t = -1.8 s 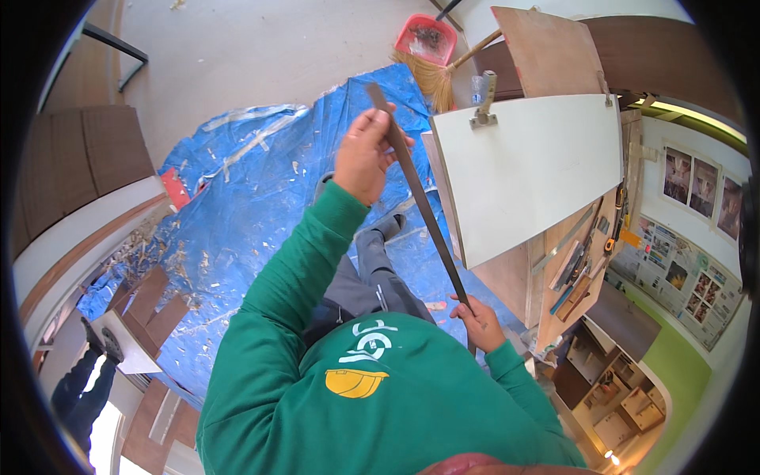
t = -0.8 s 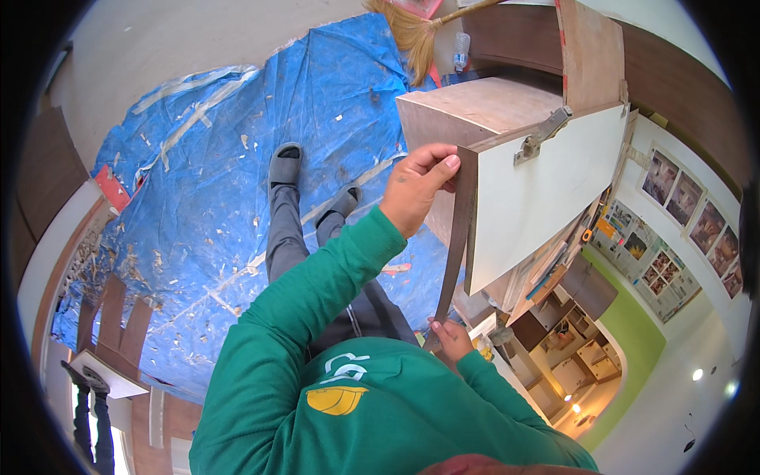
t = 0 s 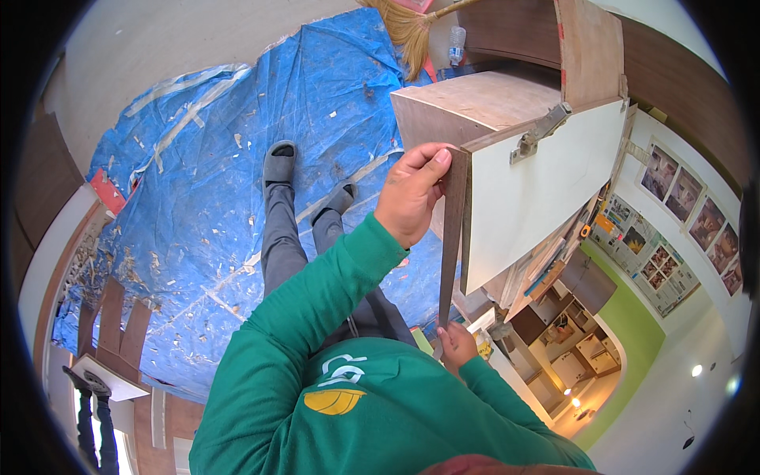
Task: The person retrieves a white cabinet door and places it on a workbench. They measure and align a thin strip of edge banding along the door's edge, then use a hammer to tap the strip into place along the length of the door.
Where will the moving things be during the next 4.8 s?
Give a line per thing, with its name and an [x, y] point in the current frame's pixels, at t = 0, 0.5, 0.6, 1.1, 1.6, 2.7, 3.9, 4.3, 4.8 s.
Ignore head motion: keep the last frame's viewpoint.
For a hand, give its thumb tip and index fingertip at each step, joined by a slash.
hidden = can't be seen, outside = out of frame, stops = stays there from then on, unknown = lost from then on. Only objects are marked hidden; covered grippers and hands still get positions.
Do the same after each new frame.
left hand: [440, 154]/[452, 149] [443, 151]/[454, 145] [443, 152]/[455, 146] [437, 153]/[450, 146] [432, 146]/[445, 141] [428, 140]/[439, 140] stops

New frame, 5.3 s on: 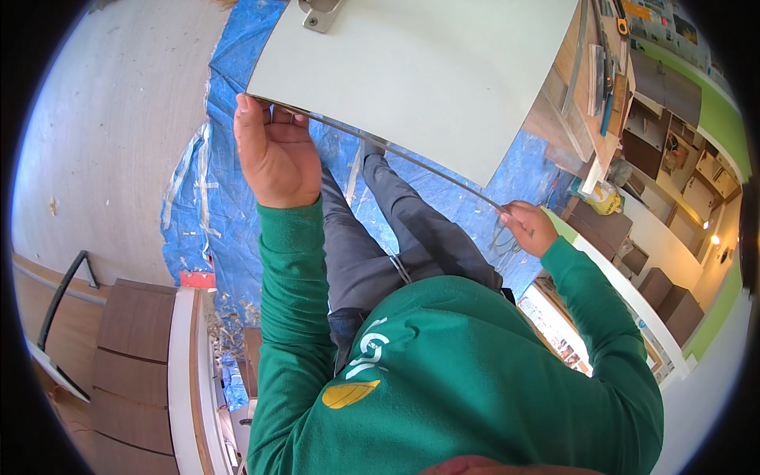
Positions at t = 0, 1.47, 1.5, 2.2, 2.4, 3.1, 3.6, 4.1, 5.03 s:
brown edge banding strip: [410, 158] [410, 151] [409, 151] [406, 148] [407, 148] [411, 149] [429, 157] [449, 169] [454, 176]
left hand: [235, 105]/[258, 80] [255, 99]/[267, 87] [255, 99]/[266, 87] [250, 100]/[262, 92] [247, 100]/[266, 84] [326, 104]/[324, 90] [414, 151]/[395, 128] [441, 156]/[424, 137] [443, 162]/[431, 140]
right hand: [504, 216]/[501, 215] [510, 209]/[505, 209] [509, 209]/[505, 209] [508, 211]/[504, 211] [507, 213]/[504, 212] [503, 212]/[499, 211] [502, 211]/[501, 210] [503, 205]/[504, 206] [509, 198]/[506, 193]

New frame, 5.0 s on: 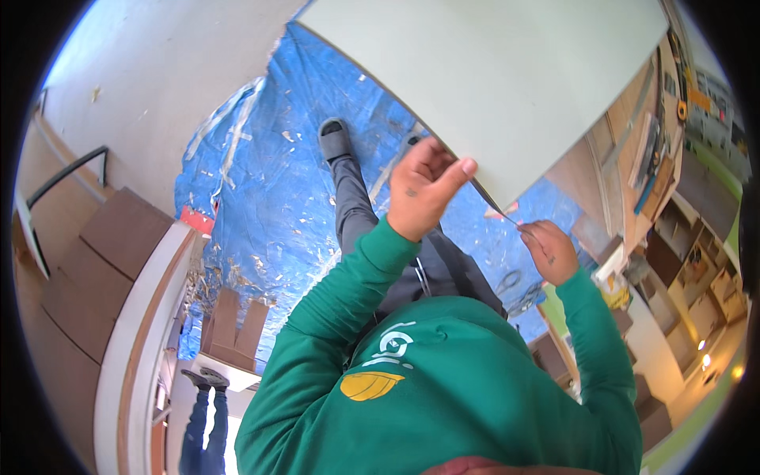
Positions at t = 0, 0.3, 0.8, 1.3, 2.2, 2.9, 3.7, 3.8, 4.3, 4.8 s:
brown edge banding strip: [475, 184] [457, 158] [431, 130] [415, 123] [409, 118] [394, 110] [397, 110] [398, 112] [407, 114] [443, 126]
left hand: [467, 161]/[463, 138] [475, 159]/[470, 129] [343, 66]/[355, 54] [337, 31]/[351, 23] [338, 27]/[350, 21] [329, 31]/[329, 20] [332, 34]/[331, 21] [332, 36]/[331, 22] [325, 34]/[318, 18] [306, 40]/[299, 26]
right hand: [525, 234]/[523, 230] [536, 231]/[540, 195] outside unknown

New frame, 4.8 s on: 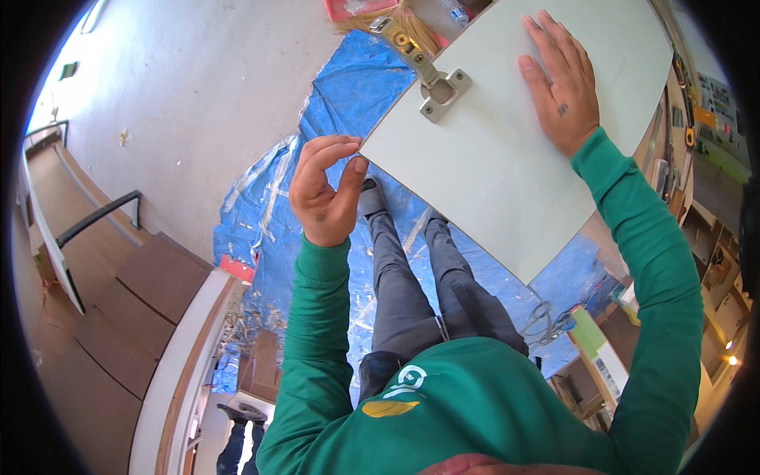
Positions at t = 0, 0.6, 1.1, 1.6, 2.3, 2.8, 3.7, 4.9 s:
brown edge banding strip: [484, 249] [489, 252] [486, 252] [483, 251] [437, 254] [437, 254] [448, 239] [489, 252]
left hand: [362, 158]/[356, 146] [359, 157]/[354, 150] [361, 157]/[357, 150] [361, 155]/[355, 145] outside/[463, 469] [367, 176]/[361, 159] [374, 164]/[360, 142] [487, 250]/[408, 187]

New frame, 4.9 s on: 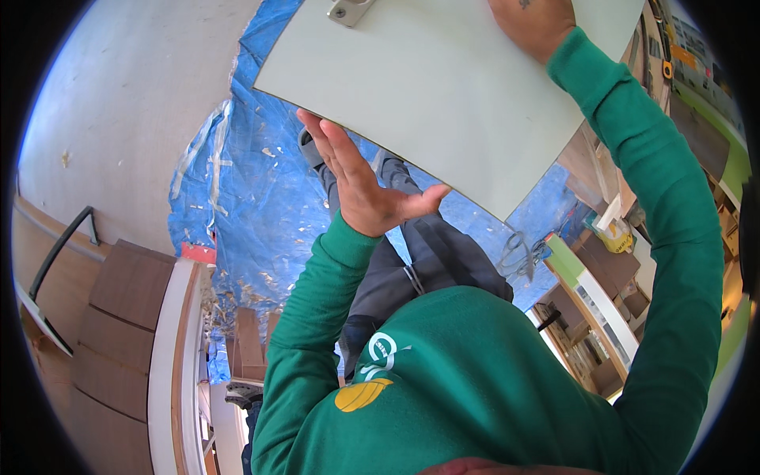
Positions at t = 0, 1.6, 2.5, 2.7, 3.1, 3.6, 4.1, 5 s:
brown edge banding strip: [449, 188] [488, 207] [535, 223] [534, 222] [537, 222] [533, 221] [527, 219] [519, 218]
white cabinet door with hinges: [481, 53] [481, 53] [434, 63] [438, 65] [444, 66] [455, 71] stops
left hand: [448, 185]/[328, 119] [496, 224]/[486, 203] [484, 212]/[481, 213] [486, 213]/[483, 213] [489, 213]/[485, 216] [487, 213]/[484, 214] [476, 217]/[473, 198] [472, 216]/[462, 199]

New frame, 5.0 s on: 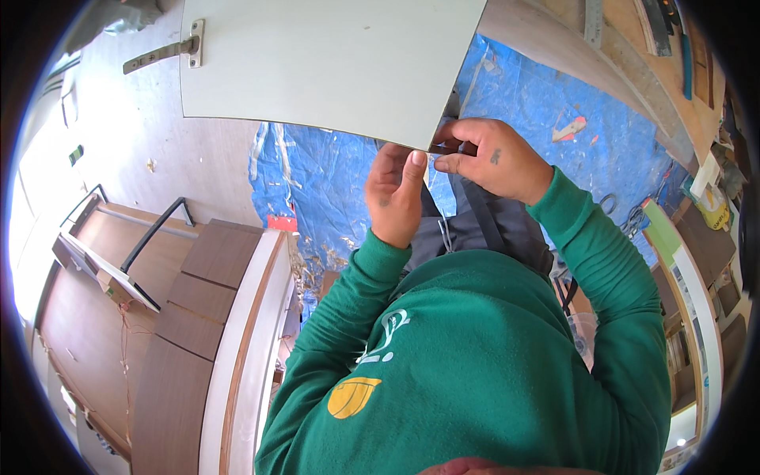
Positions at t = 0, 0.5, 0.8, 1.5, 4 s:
brown edge banding strip: [378, 139] [398, 142] [430, 150] [424, 151] [400, 142]
white cabinet door with hinges: [335, 21] [335, 13] outside outside outside
left hand: [417, 154]/[410, 138] [417, 152]/[429, 103] [412, 149]/[426, 96] [367, 137]/[390, 72] unknown
right hand: [438, 166]/[435, 144] [440, 166]/[442, 135] [452, 70]/[443, 69] [419, 71]/[416, 75] [730, 145]/[730, 155]

